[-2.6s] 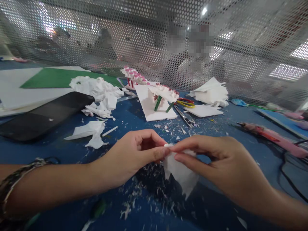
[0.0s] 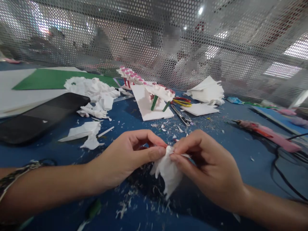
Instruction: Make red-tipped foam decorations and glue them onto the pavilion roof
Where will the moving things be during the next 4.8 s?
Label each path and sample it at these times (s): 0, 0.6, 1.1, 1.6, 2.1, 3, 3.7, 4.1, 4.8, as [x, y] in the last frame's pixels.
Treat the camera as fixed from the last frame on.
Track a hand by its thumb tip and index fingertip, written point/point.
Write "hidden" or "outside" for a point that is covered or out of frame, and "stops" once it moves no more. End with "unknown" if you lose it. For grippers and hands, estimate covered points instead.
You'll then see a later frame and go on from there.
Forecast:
left hand: [167, 153]/[164, 153] [166, 155]/[171, 156] [165, 150]/[163, 149] [167, 152]/[165, 152] [167, 151]/[167, 151] [167, 151]/[166, 152] [167, 152]/[166, 153] [170, 157]/[170, 155] [167, 150]/[170, 152]
right hand: [171, 154]/[176, 158] [168, 154]/[172, 157] [167, 157]/[161, 156] [172, 152]/[165, 156] [170, 150]/[167, 155] [172, 151]/[167, 155] [171, 148]/[168, 153] [173, 148]/[173, 156] [170, 151]/[172, 158]

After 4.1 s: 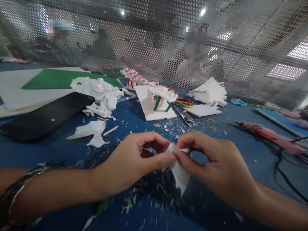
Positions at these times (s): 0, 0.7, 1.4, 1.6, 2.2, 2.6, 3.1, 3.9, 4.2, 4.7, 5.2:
white tissue paper flower: [179, 168] [173, 166] [175, 170] [175, 169] [175, 171] [175, 172] [173, 168] [173, 170] [173, 173] [172, 165] [171, 170]
left hand: [175, 156]/[174, 154] [171, 149]/[174, 151] [167, 153]/[171, 150] [167, 154]/[169, 150] [169, 157]/[168, 155] [170, 153]/[171, 153] [171, 155]/[171, 150] [172, 154]/[170, 148] [172, 158]/[167, 155] [169, 153]/[178, 157] [171, 160]/[171, 160]
right hand: [177, 148]/[177, 155] [174, 150]/[176, 157] [173, 156]/[171, 157] [173, 156]/[168, 154] [174, 149]/[170, 157] [175, 149]/[171, 153] [173, 149]/[172, 153] [176, 148]/[179, 156] [177, 151]/[177, 158] [175, 152]/[174, 160] [172, 160]/[176, 160]

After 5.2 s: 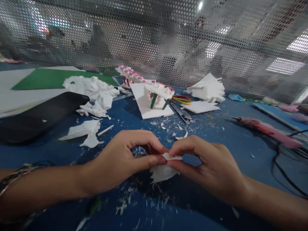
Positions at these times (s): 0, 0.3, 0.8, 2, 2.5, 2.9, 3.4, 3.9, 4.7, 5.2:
white tissue paper flower: [165, 169] [164, 171] [163, 166] [167, 167] [166, 170] [166, 158] [166, 161] [163, 168] [158, 175] [154, 168]
left hand: [165, 159]/[166, 159] [168, 164]/[160, 161] [164, 152]/[167, 148] [165, 155]/[166, 156] [171, 161]/[173, 157] [165, 153]/[174, 153] [167, 154]/[168, 149] [165, 162]/[164, 153] [176, 174]/[156, 162] [175, 142]/[157, 159]
right hand: [166, 159]/[170, 158] [169, 163]/[169, 157] [170, 159]/[164, 165] [170, 147]/[170, 156] [169, 151]/[169, 158] [170, 151]/[175, 154] [169, 152]/[174, 155] [167, 166]/[176, 171] [160, 178]/[169, 175] [158, 165]/[163, 154]

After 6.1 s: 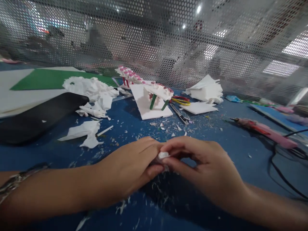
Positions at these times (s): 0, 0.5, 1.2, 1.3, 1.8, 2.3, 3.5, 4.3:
white tissue paper flower: [163, 157] [160, 160] [158, 174] [158, 174] [157, 175] [156, 197] [161, 180] [162, 163]
left hand: [167, 163]/[167, 163] [161, 163]/[154, 178] [157, 178]/[154, 189] [155, 176]/[155, 189] [156, 176]/[153, 189] [154, 194]/[154, 211] [160, 178]/[150, 173] [159, 162]/[154, 158]
right hand: [161, 157]/[160, 156] [165, 165]/[164, 164] [167, 187]/[171, 198] [169, 182]/[173, 196] [159, 182]/[166, 192] [159, 207]/[169, 215] [209, 105]/[207, 112] unknown

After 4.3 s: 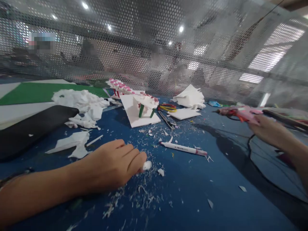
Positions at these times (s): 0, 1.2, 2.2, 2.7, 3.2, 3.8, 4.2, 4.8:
white tissue paper flower: [147, 166] [147, 165] [148, 168] [147, 169] [146, 168] [147, 167] [147, 172] [147, 179]
pink hot glue gun: hidden [179, 136] [215, 125] [215, 127] [213, 133] stops
left hand: [143, 164]/[141, 162] [146, 165]/[135, 162] [145, 169]/[133, 165] [143, 169]/[131, 167] [143, 167]/[131, 168] [143, 166]/[131, 169] [144, 172]/[130, 175] [146, 174]/[135, 178]

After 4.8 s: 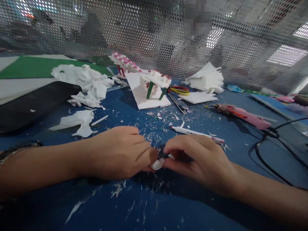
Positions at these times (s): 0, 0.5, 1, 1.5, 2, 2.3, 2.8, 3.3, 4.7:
white tissue paper flower: [158, 164] [158, 164] [156, 153] [156, 152] [157, 154] [157, 156] [157, 159] [157, 159] [158, 167]
left hand: [158, 160]/[143, 161] [156, 161]/[140, 161] [154, 160]/[140, 150] [156, 157]/[137, 152] [153, 159]/[138, 155] [154, 161]/[139, 152] [154, 161]/[141, 154] [153, 162]/[140, 155] [157, 168]/[141, 160]
right hand: [161, 162]/[163, 157] [164, 160]/[169, 166] [166, 157]/[158, 162] [164, 157]/[157, 158] [162, 157]/[157, 159] [164, 160]/[163, 169] [164, 159]/[165, 170] [161, 157]/[158, 162] [159, 168]/[156, 168]

